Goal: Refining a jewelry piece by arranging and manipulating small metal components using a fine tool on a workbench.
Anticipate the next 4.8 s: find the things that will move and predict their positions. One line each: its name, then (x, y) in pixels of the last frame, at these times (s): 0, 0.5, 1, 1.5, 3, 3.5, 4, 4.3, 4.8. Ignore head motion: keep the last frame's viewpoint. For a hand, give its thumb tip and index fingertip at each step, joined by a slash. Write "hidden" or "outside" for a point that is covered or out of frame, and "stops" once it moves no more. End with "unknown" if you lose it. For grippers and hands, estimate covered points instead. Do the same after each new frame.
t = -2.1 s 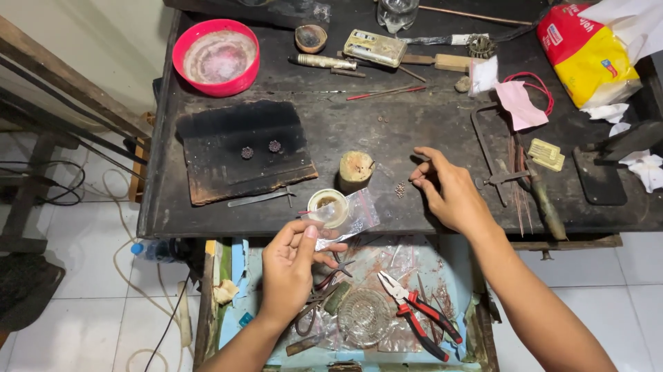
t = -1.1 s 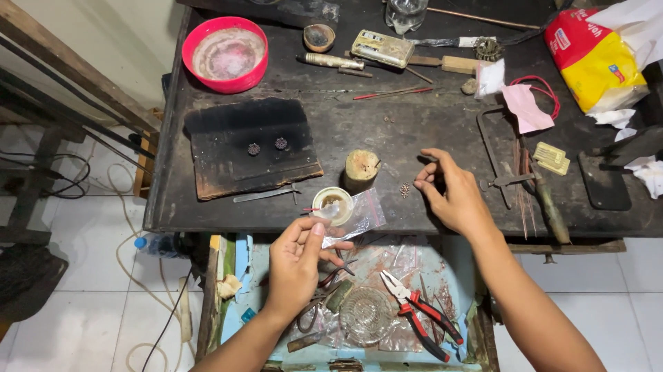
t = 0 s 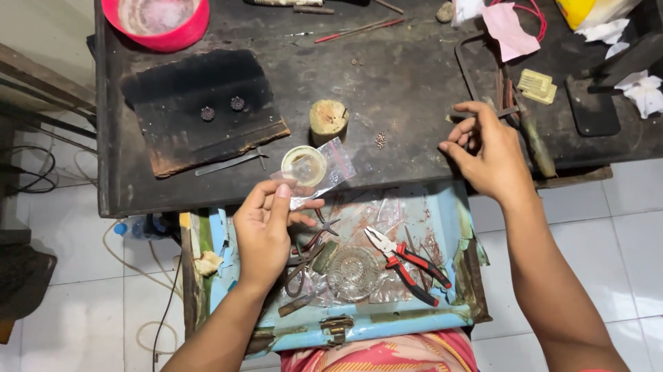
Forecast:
small clear zip bag: (323, 173) (327, 176) (341, 197) (384, 161) (372, 175) (371, 188) (378, 190) (373, 199) (358, 195)
left hand: (282, 187)/(295, 183) (285, 189)/(299, 184) (311, 201)/(315, 181) (174, 264)/(178, 264) unknown
right hand: (447, 146)/(456, 111) (431, 138)/(443, 118) (369, 187)/(366, 169) (417, 163)/(416, 157) (406, 173)/(403, 169) (395, 179)/(396, 183) (408, 181)/(408, 185) (400, 190)/(400, 193) (382, 181)/(380, 183)

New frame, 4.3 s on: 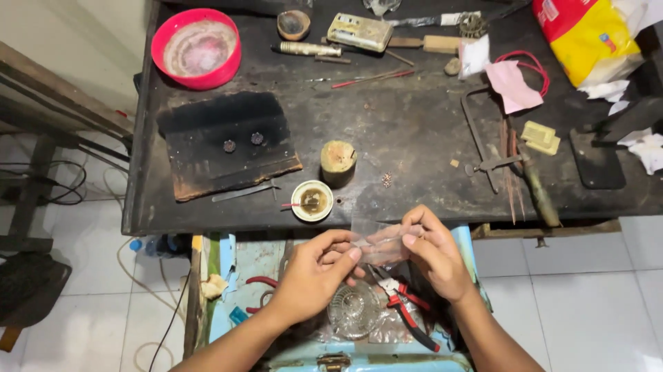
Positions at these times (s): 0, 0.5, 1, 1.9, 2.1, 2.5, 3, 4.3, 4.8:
small clear zip bag: (380, 242) (366, 236) (363, 231) (378, 204) (396, 192) (402, 184) (404, 181) (405, 178) (350, 262)
left hand: (359, 254)/(363, 243) (345, 244)/(351, 247) (337, 240)/(344, 243) (356, 205)/(360, 215) (371, 189)/(372, 201) (385, 182)/(372, 195) (388, 178)/(373, 190) (387, 175)/(380, 184) (329, 272)/(326, 274)
right hand: (406, 235)/(406, 238) (389, 224)/(388, 226) (386, 224)/(379, 223) (410, 201)/(401, 191) (425, 195)/(423, 186) (429, 193)/(431, 178) (429, 193)/(429, 180) (433, 199)/(439, 181) (428, 204)/(435, 183)

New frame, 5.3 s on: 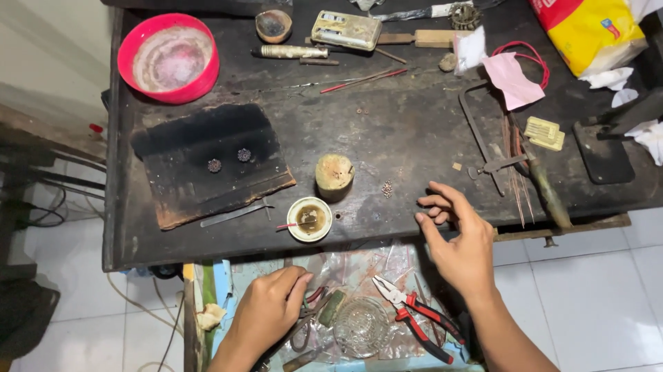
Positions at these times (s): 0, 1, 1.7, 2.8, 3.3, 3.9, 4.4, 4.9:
thin metal file: hidden (288, 335) (294, 330) (261, 290) (253, 299) stops
blue lighter: hidden (255, 361) hidden hidden (237, 359) (231, 346) stops
left hand: (308, 280)/(306, 280) (272, 291)/(269, 284) (290, 339)/(275, 333) (255, 317)/(248, 319) (238, 322)/(231, 319) (200, 302)/(194, 290) (226, 231)/(223, 215) (226, 231)/(224, 225)
right hand: (423, 214)/(430, 187) (413, 211)/(421, 186) (412, 210)/(420, 191) (415, 211)/(422, 190) (472, 197)/(481, 189) (420, 320)/(419, 292) (418, 316)/(418, 289) (418, 236)/(427, 211)

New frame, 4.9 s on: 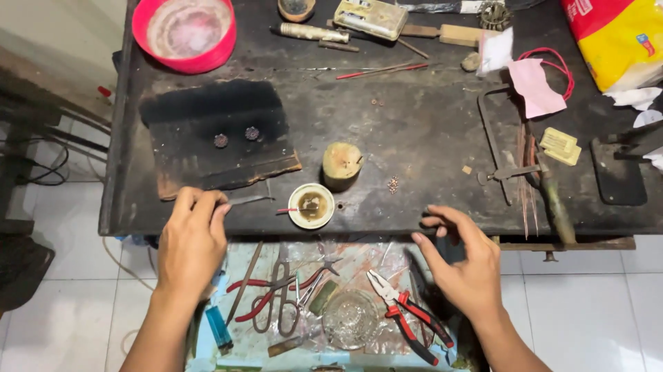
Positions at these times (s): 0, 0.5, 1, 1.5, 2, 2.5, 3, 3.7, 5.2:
metal tweezers: (240, 200) (221, 231) (231, 209) (285, 246) (381, 203) (380, 205) (383, 217) (389, 219) (380, 207)
left hand: (224, 208)/(223, 202) (205, 245)/(198, 247) (226, 210)/(218, 195) (314, 235)/(311, 228) (388, 196)/(388, 197) (386, 197)/(386, 199) (392, 209)/(389, 212) (399, 210)/(397, 213) (385, 199)/(385, 199)
right hand: (417, 235)/(430, 211) (399, 212)/(407, 183) (410, 208)/(424, 178) (424, 201)/(433, 182) (426, 200)/(434, 182) (424, 202)/(432, 184) (421, 195)/(432, 177) (433, 198)/(440, 181) (434, 199)/(439, 184)

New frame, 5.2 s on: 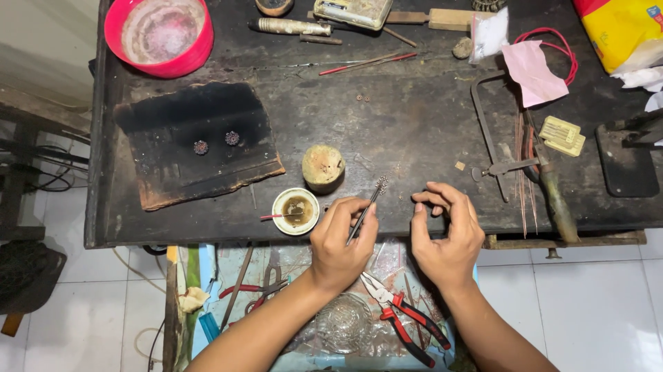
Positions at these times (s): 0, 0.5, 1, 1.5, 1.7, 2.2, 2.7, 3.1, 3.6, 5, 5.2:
metal tweezers: (364, 215) (363, 213) (364, 213) (365, 212) (365, 211) (363, 211) (362, 212) (362, 212) (362, 213) (371, 226) (370, 227)
left hand: (369, 206)/(368, 206) (368, 206)/(368, 206) (369, 206)/(367, 206) (372, 206)/(370, 205) (371, 205)/(371, 204) (368, 204)/(368, 204) (366, 205)/(365, 205) (368, 204)/(367, 205) (370, 204)/(366, 204) (380, 216)/(379, 219) (380, 216)/(378, 219)

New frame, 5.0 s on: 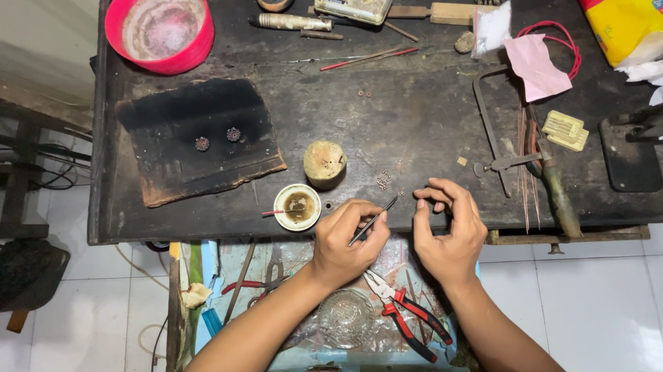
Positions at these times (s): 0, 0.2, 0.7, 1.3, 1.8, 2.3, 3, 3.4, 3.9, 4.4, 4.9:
metal tweezers: (373, 221) (371, 223) (374, 223) (362, 209) (368, 204) (368, 206) (366, 204) (365, 205) (365, 206) (368, 215) (374, 224)
left hand: (382, 211)/(380, 214) (381, 212)/(380, 215) (385, 214)/(383, 217) (367, 200)/(368, 200) (374, 199)/(374, 198) (374, 200)/(374, 198) (369, 199)/(369, 199) (370, 199)/(370, 199) (371, 199)/(369, 198) (377, 207)/(375, 206) (386, 214)/(384, 217)

